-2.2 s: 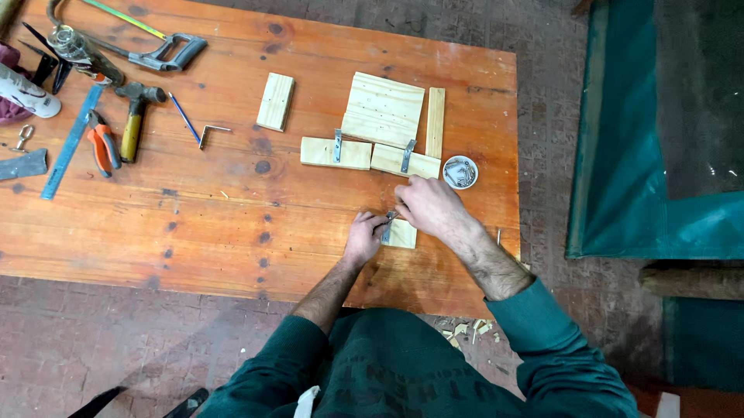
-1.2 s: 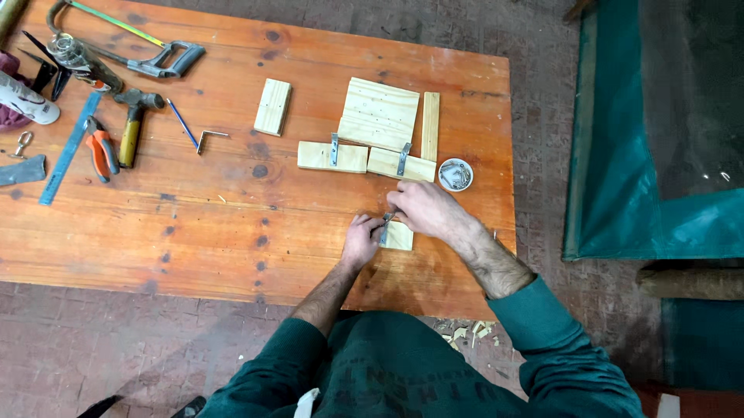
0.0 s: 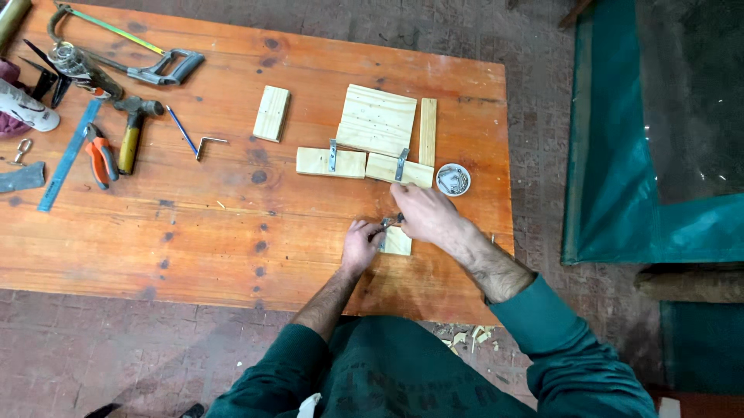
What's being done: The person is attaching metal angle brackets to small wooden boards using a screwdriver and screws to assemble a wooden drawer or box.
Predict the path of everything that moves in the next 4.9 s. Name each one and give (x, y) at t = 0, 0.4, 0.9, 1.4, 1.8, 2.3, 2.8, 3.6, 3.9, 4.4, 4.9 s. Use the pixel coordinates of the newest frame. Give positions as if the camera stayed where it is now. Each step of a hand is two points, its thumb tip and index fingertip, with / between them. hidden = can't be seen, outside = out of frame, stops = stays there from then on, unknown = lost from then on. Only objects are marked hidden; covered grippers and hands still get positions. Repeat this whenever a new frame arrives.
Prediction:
right hand: (403, 221)/(403, 203) (386, 217)/(394, 210) (406, 218)/(406, 208) (399, 209)/(410, 205) (404, 220)/(407, 214) (410, 223)/(410, 221) (410, 222)/(410, 223) (408, 224)/(408, 222) (409, 222)/(408, 221) (407, 226)/(406, 228) (407, 220)/(408, 230)

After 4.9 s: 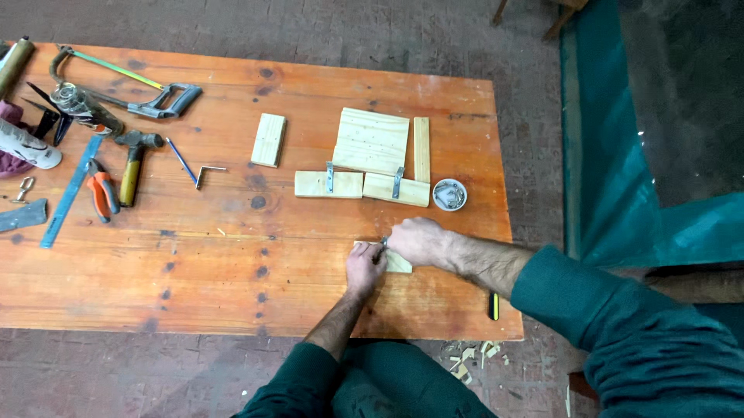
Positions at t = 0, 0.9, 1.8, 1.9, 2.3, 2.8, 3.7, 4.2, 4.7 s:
right hand: (407, 243)/(408, 252) (401, 246)/(400, 246) (394, 243)/(397, 244) (390, 242)/(395, 246) (408, 238)/(407, 242) (398, 234)/(396, 236) (401, 240)/(396, 239) (395, 247)/(395, 251) (402, 243)/(397, 242)

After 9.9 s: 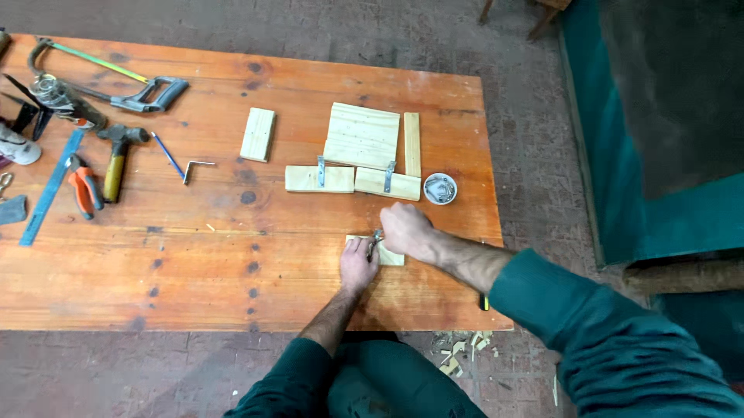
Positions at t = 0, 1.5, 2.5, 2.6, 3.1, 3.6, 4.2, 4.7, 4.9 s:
green and black screwdriver: (382, 238) hidden (382, 234) (384, 233) (378, 236) (377, 237) (385, 237) (391, 236) (425, 240)
right hand: (395, 234)/(393, 235) (391, 237)/(390, 243) (385, 230)/(391, 228) (389, 228)/(397, 226) (385, 234)/(388, 233) (399, 235)/(398, 237) (388, 239)/(394, 245) (398, 234)/(404, 230) (427, 239)/(428, 236)

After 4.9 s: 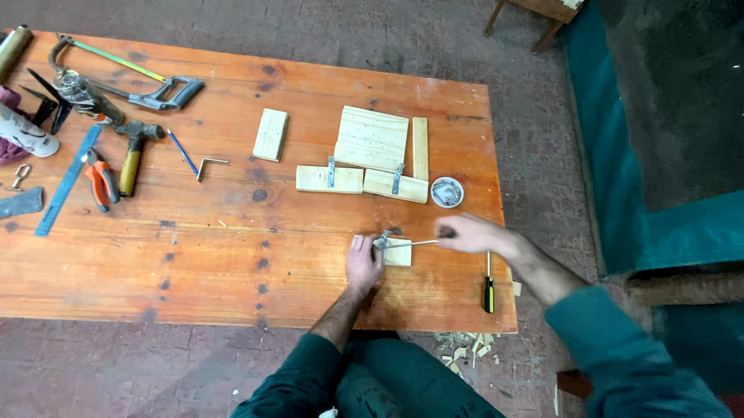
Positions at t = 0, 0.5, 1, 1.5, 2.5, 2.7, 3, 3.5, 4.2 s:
green and black screwdriver: (432, 240) (435, 240) (440, 244) (442, 249) (442, 249) (442, 249) (442, 249) (438, 251) (394, 224)
small metal screw: hidden hidden hidden hidden hidden (427, 200) (405, 210) (370, 236) (369, 255)
left hand: (375, 249)/(379, 237) (375, 253)/(376, 225) (377, 254)/(380, 227) (369, 249)/(367, 223) (393, 217)/(401, 207) (409, 219)/(410, 206) (403, 215)/(404, 207) (367, 238)/(371, 232) (370, 254)/(369, 250)
right hand: (434, 240)/(435, 238) (441, 257)/(445, 246) (442, 260)/(445, 251) (444, 245)/(446, 240) (446, 191)/(446, 187) (431, 203)/(430, 196) (414, 209)/(410, 204) (441, 262)/(444, 252) (386, 241)/(380, 225)

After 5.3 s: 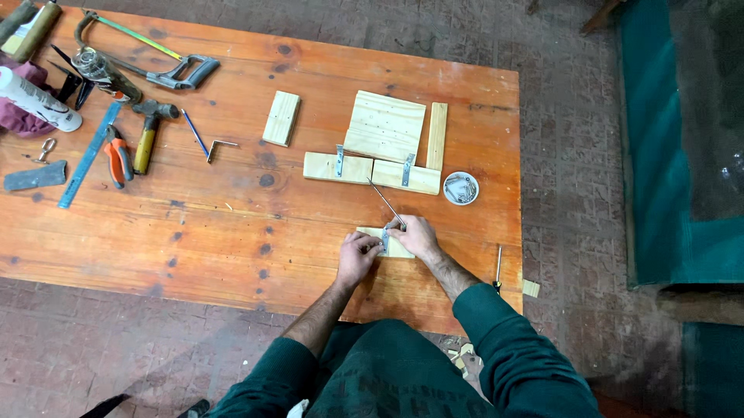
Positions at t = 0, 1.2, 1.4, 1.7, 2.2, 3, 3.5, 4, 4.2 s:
green and black screwdriver: (395, 214) (394, 213) (394, 212) (392, 214) (391, 216) (402, 218) (432, 229) (409, 238) (407, 235)
right hand: (388, 232)/(387, 226) (386, 231)/(386, 226) (385, 231)/(386, 225) (385, 232)/(384, 226) (386, 231)/(384, 227) (398, 235)/(393, 226) (449, 234)/(444, 223) (420, 240)/(422, 233) (420, 236)/(422, 231)

